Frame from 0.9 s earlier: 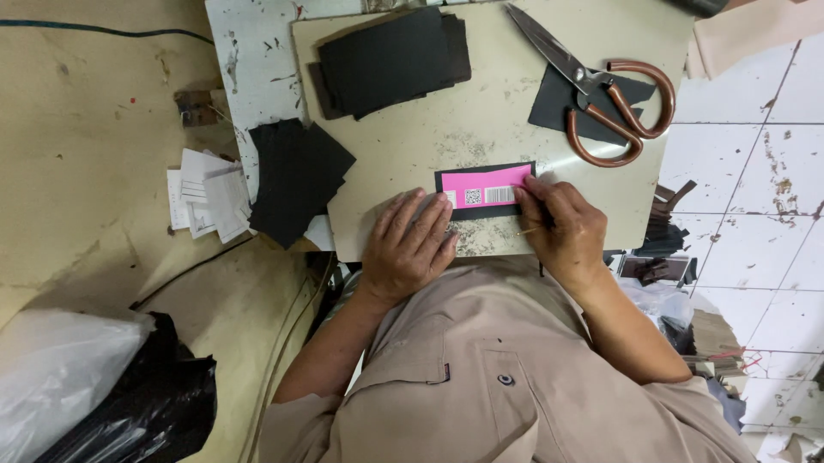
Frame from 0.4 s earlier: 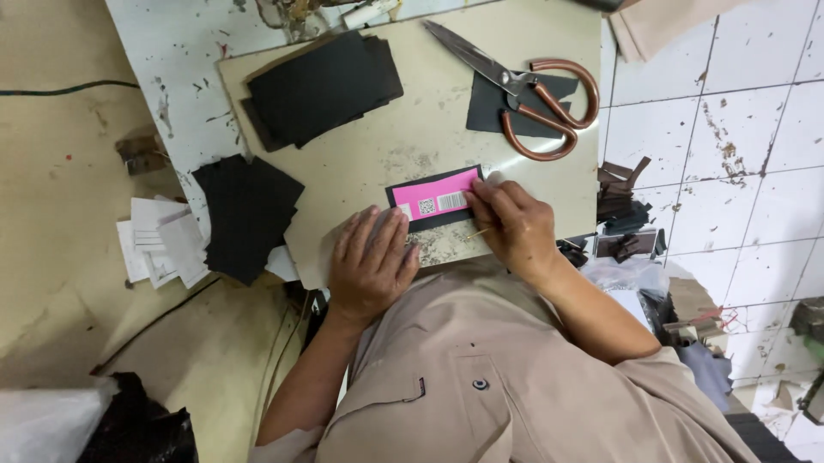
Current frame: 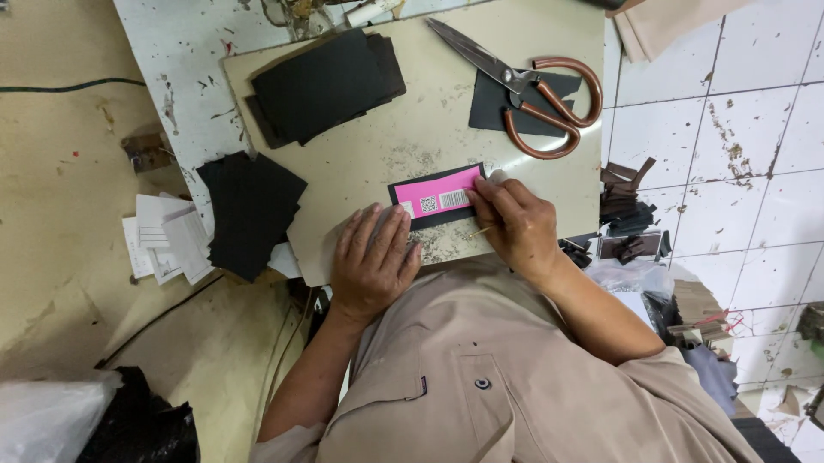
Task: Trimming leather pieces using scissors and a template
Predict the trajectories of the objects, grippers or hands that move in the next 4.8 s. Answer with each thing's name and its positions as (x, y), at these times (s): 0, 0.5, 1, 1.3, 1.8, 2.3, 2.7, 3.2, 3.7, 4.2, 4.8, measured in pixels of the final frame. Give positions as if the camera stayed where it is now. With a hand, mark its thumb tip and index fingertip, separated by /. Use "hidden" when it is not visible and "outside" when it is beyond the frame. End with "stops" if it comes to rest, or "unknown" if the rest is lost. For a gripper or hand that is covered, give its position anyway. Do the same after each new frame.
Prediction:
pink template card with barcode: (439, 194) (438, 195) (432, 199) (430, 202) (405, 201) (423, 198) (417, 200) (405, 198) (410, 198) (428, 199) (434, 198)
thin marking needle: (483, 230) (480, 229) (489, 198) (496, 173) (467, 158) (441, 145) (435, 167) (413, 191) (407, 191) (449, 183) (484, 175)
left hand: (419, 245)/(411, 215) (419, 245)/(410, 218) (479, 239)/(459, 204) (479, 240)/(464, 203) (486, 243)/(465, 210) (486, 246)/(468, 208) (487, 246)/(469, 203) (486, 245)/(469, 210) (486, 243)/(467, 208) (488, 246)/(470, 201) (488, 248)/(471, 199)
right hand: (471, 193)/(475, 187) (470, 195)/(474, 189) (477, 215)/(470, 201) (475, 184)/(460, 194) (408, 201)/(406, 202) (428, 179)/(444, 123) (432, 184)/(428, 166) (403, 196)/(395, 201) (422, 204)/(417, 206) (461, 194)/(454, 198) (498, 191)/(488, 192)

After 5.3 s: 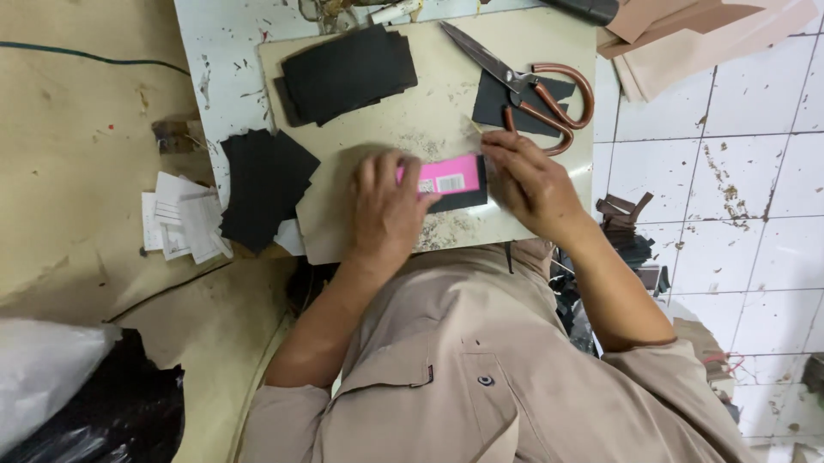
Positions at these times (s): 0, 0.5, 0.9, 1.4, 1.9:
pink template card with barcode: (440, 176) (445, 189) (455, 148) (455, 134) (455, 134)
black rectangular leather piece: (453, 201) (453, 201) (435, 169) (405, 151) (399, 144)
large scissors with copper-colored handles: (520, 85) (520, 85) (520, 85) (523, 90) (518, 105)
thin marking needle: (474, 126) (466, 135) (482, 149) (500, 165) (500, 165)
left hand: (436, 193)/(415, 165) (440, 200)/(430, 175) (424, 191)/(407, 168) (408, 185)/(396, 158) (399, 171)/(399, 137)
right hand: (496, 164)/(481, 155) (455, 192)/(453, 160) (471, 161)/(469, 148) (538, 139)/(549, 85) (532, 176)/(533, 115)

